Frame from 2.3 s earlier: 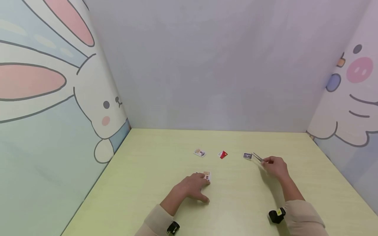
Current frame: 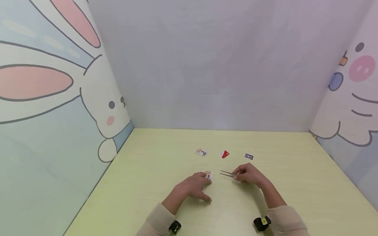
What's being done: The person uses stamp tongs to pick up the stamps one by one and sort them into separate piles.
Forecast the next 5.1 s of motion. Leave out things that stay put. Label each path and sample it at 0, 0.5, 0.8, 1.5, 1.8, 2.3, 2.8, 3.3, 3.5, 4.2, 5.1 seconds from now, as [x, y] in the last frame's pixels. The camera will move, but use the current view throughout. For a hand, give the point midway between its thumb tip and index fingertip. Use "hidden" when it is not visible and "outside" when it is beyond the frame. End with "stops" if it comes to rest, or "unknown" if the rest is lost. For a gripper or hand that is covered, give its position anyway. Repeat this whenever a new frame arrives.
metal stamp tongs: [228, 174] [223, 174] [220, 175] [219, 177] [222, 176] [225, 175] [224, 171] [221, 167] [220, 166] [215, 161] [213, 158]
cream stamp with a figure: [209, 176] [209, 176] [209, 176] [209, 175] [210, 175] [213, 174] [213, 170] [210, 166] [209, 164] [205, 158] [203, 154]
left hand: [211, 196] [212, 195] [211, 195] [211, 195] [211, 196] [211, 196] [208, 195] [200, 196] [197, 199] [196, 205] [196, 208]
right hand: [235, 179] [230, 178] [227, 179] [227, 180] [229, 180] [232, 180] [232, 176] [229, 172] [228, 170] [223, 166] [219, 163]

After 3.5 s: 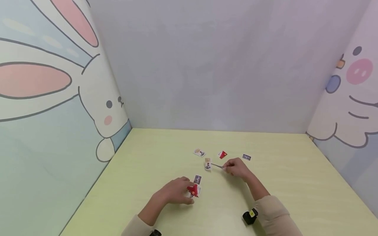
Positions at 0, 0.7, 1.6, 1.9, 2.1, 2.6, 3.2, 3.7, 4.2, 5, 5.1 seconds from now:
metal stamp tongs: [219, 166] [214, 161] [211, 158] [212, 158] [214, 160] [214, 165] [212, 174] [211, 181] [208, 187] stops
cream stamp with a figure: [207, 164] [204, 158] [201, 154] stops
left hand: [195, 199] [194, 205] [194, 208] [194, 207] [194, 208] [196, 210] stops
right hand: [226, 170] [221, 166] [217, 163] [219, 164] [220, 165] [220, 171] [219, 179] [217, 185] [215, 191] stops

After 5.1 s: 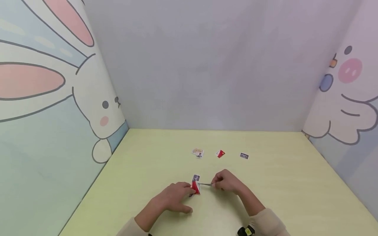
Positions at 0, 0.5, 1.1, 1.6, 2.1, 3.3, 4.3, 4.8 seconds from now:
metal stamp tongs: [206, 184] [214, 181] [221, 175] [227, 170] [231, 163] [232, 158] [231, 158] [226, 163]
red and white stamp: [196, 187] [203, 182] [211, 176] [217, 170] [221, 161] [222, 154] stops
left hand: [194, 206] [196, 199] [198, 195] stops
right hand: [213, 188] [221, 185] [229, 180] [235, 176] [238, 169] [238, 164] [238, 165] [233, 169]

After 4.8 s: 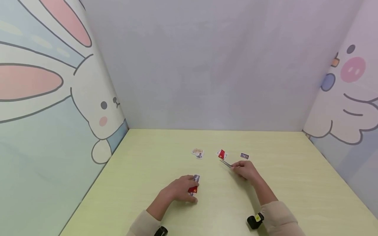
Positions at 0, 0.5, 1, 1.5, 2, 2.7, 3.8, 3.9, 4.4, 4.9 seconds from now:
metal stamp tongs: [227, 164] [222, 167] [218, 168] [212, 171] [208, 176] [205, 178] [211, 175] [213, 175] [223, 174] [230, 171]
dark purple stamp: [197, 178] [197, 178] [197, 178] [197, 178] [197, 178] [196, 179] [202, 175] [204, 176] [212, 173] [220, 170]
left hand: [198, 197] [198, 197] [198, 197] [199, 197] [199, 198] [199, 198] [193, 196] [192, 197] [188, 201] [190, 206]
right hand: [233, 170] [229, 174] [225, 174] [219, 176] [214, 180] [212, 181] [218, 180] [220, 180] [230, 180] [238, 178]

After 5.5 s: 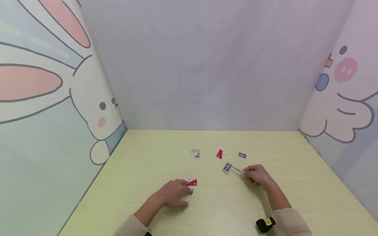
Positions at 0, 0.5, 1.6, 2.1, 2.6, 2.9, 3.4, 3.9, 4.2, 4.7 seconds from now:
metal stamp tongs: [237, 169] [244, 167] [251, 160] [251, 161] [249, 163] [245, 165] [234, 168] [227, 169] [221, 172] [214, 176]
dark purple stamp: [227, 167] [234, 163] [243, 156] stops
right hand: [244, 175] [251, 173] [259, 167] [259, 169] [256, 170] [251, 172] [242, 175] [234, 175] [228, 178] [221, 181]

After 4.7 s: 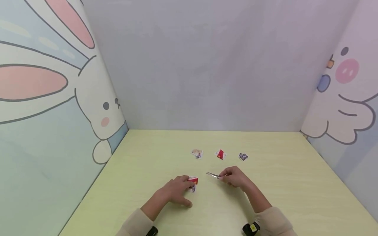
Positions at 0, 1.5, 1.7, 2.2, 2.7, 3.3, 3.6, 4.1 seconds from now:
metal stamp tongs: [214, 176] [204, 181] [205, 180] [207, 177] [215, 175] [225, 171] [229, 169] [230, 163]
red and white stamp: [193, 180] [193, 180] [193, 178] [195, 175] [203, 172] [214, 168] [218, 165] [220, 158]
left hand: [194, 198] [193, 198] [193, 197] [193, 197] [190, 200] stops
right hand: [221, 180] [210, 186] [211, 184] [213, 182] [221, 180] [232, 178] [236, 176] [236, 169]

